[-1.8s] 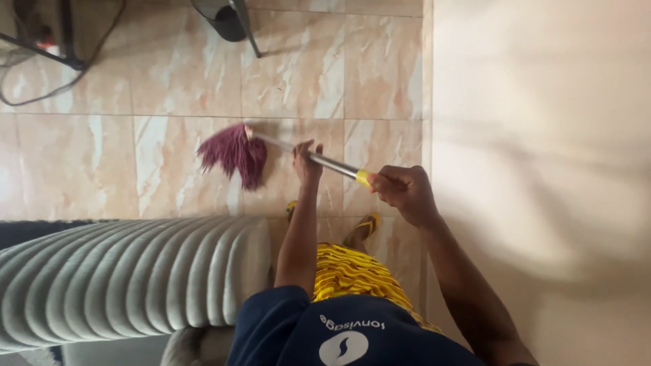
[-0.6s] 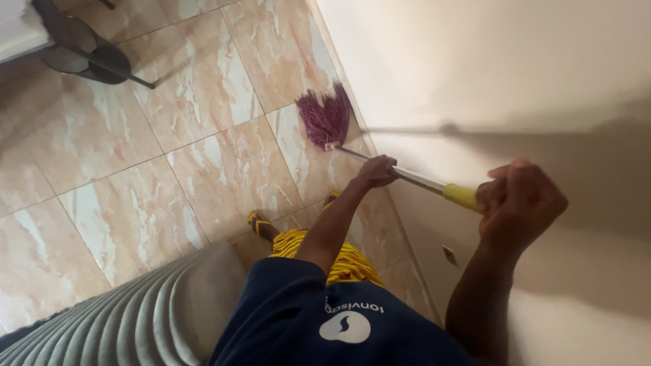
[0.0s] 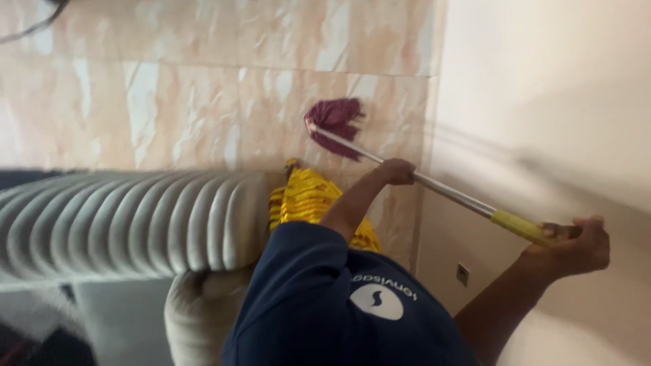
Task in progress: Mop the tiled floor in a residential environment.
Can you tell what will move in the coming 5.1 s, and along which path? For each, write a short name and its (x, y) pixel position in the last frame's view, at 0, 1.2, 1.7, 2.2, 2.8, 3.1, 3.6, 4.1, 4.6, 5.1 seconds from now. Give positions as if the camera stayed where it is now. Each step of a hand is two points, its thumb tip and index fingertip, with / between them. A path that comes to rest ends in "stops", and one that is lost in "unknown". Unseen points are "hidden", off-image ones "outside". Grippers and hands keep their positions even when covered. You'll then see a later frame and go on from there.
mop with purple strings and metal handle: (423, 180) (380, 203) (480, 245) (478, 236) (433, 208) (396, 169) (314, 140) (368, 176) (504, 202) (518, 176)
left hand: (412, 183)/(409, 176) (365, 188)/(361, 182) (452, 229)/(443, 222) (448, 213)/(442, 211) (412, 195)/(415, 190) (384, 156)/(384, 156) (305, 135)/(286, 126) (354, 169)/(346, 162) (466, 190)/(462, 184) (486, 153)/(481, 151)
right hand: (595, 221)/(578, 229) (514, 230)/(492, 246) outside/(629, 328) (631, 329)/(601, 325) (564, 309)/(541, 320) (498, 244)/(491, 234) (418, 121)/(396, 143) (520, 164)/(471, 204) outside (646, 266)/(626, 269)

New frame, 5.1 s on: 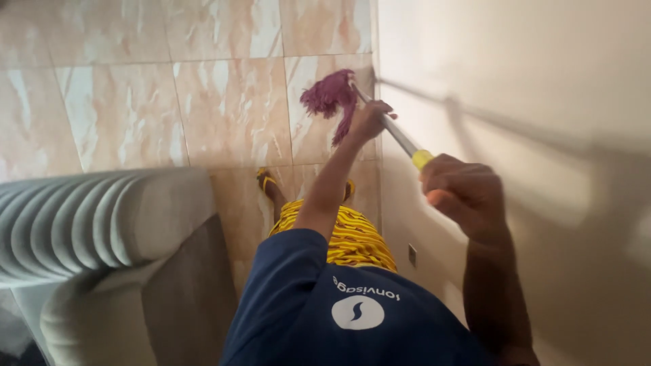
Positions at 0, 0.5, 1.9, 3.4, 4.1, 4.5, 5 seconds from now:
mop with purple strings and metal handle: (392, 127) (296, 86) (302, 129) (318, 252) (244, 286) (240, 310) (297, 280)
left hand: (396, 115)/(392, 114) (312, 85)/(310, 81) (320, 121)/(308, 125) (331, 232)/(328, 226) (268, 255)/(260, 255) (260, 287)/(256, 288) (297, 250)/(296, 247)
right hand: (434, 196)/(438, 206) (374, 94)/(373, 129) (445, 119)/(390, 152) (434, 306)/(415, 317) (259, 293)/(268, 308) (220, 321)/(235, 327) (317, 325)/(331, 332)

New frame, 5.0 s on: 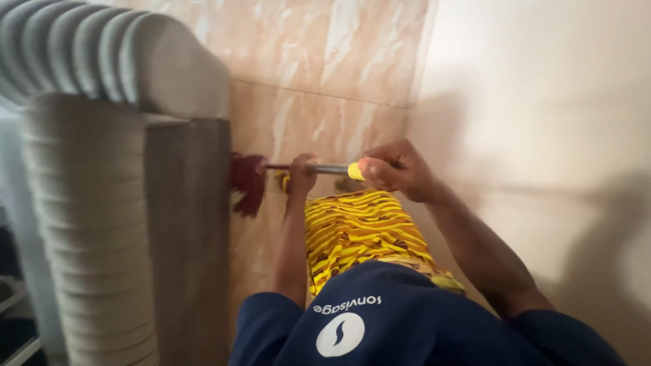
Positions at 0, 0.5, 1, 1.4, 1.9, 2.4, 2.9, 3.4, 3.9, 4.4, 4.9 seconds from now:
mop with purple strings and metal handle: (321, 169) (412, 115) (428, 149) (358, 187) (295, 228) (381, 227) (445, 174) (453, 212) (421, 280) (367, 309) (300, 292)
left hand: (315, 163)/(315, 158) (400, 108)/(397, 91) (423, 139)/(416, 136) (358, 174)/(351, 167) (304, 212)/(289, 207) (373, 200)/(361, 193) (430, 144)/(419, 128) (448, 185)/(435, 167) (415, 241)/(410, 234) (365, 284)/(357, 271) (298, 254)/(290, 247)
right hand: (367, 164)/(378, 184) (512, 159)/(497, 189) (566, 204)/(560, 224) (487, 231)/(470, 252) (399, 262)/(360, 266) (529, 270)/(488, 288) (551, 277)/(511, 278) (548, 306)/(507, 316) outside outside outside

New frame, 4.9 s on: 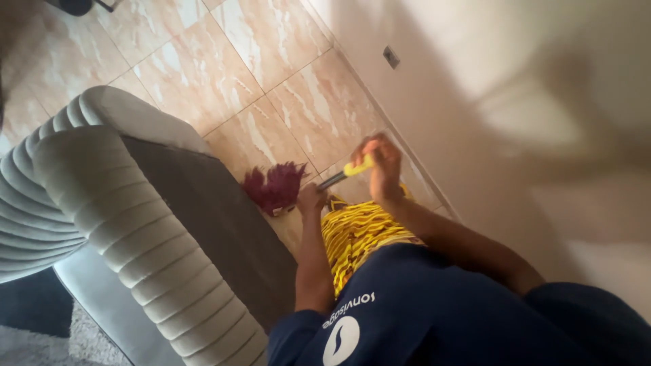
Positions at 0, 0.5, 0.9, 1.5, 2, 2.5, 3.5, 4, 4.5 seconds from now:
mop with purple strings and metal handle: (329, 183) (374, 193) (469, 155) (494, 186) (429, 232) (349, 252) (392, 313) (435, 350) (451, 305)
left hand: (325, 187)/(317, 190) (363, 189)/(356, 183) (452, 150)/(439, 138) (473, 183)/(459, 180) (414, 220)/(409, 219) (347, 222)/(335, 228) (376, 287)/(372, 287) (420, 328)/(418, 334) (419, 276)/(416, 276)
right hand: (373, 148)/(368, 153) (437, 184)/(446, 199) (589, 165)/(591, 186) (648, 189)/(626, 193) (579, 253)/(557, 260) (420, 268)/(421, 278) (436, 302)/(439, 309) (455, 355)/(468, 362) (522, 326)/(533, 332)

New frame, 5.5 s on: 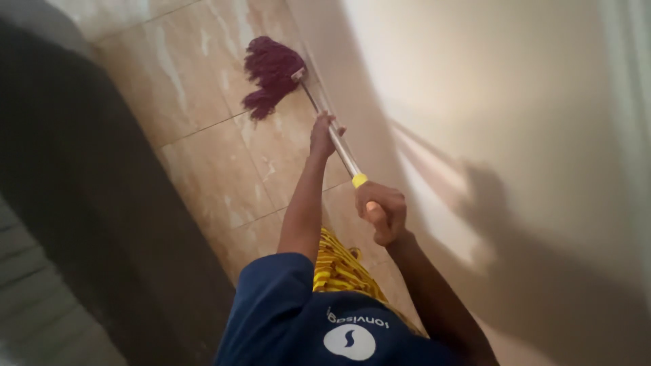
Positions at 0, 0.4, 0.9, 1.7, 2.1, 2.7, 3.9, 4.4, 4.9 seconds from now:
mop with purple strings and metal handle: (339, 142) (379, 204) (436, 296) (409, 297) (401, 275) (338, 176) (392, 256) (415, 303) (372, 287)
left hand: (343, 127)/(332, 117) (369, 180)/(361, 174) (417, 264)/(413, 256) (392, 268)/(394, 262) (382, 253)/(385, 249) (329, 166)/(331, 161) (372, 230)/(372, 227) (395, 266)/(390, 259) (362, 270)/(361, 262)
right hand: (371, 202)/(369, 214) (447, 277)/(439, 290) outside outside outside (412, 251)/(403, 262) (525, 325)/(505, 344) outside outside

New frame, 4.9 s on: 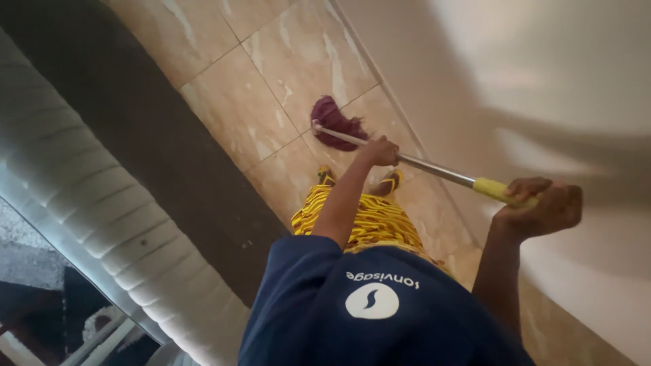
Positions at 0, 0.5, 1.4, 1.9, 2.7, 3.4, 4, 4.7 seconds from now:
mop with purple strings and metal handle: (407, 160) (331, 135) (421, 171) (488, 167) (404, 232) (390, 210) (353, 79) (398, 81)
left hand: (396, 164)/(394, 158) (326, 130)/(325, 127) (394, 156)/(398, 153) (459, 152)/(459, 148) (397, 221)/(391, 215) (379, 199)/(384, 190) (339, 69)/(337, 63) (392, 75)/(385, 69)
right hand: (559, 182)/(548, 200) (414, 140)/(415, 159) (534, 199)/(536, 220) (631, 219)/(618, 241) (546, 279)/(538, 292) (465, 273)/(467, 276) (408, 136)/(418, 129) (443, 116)/(436, 123)

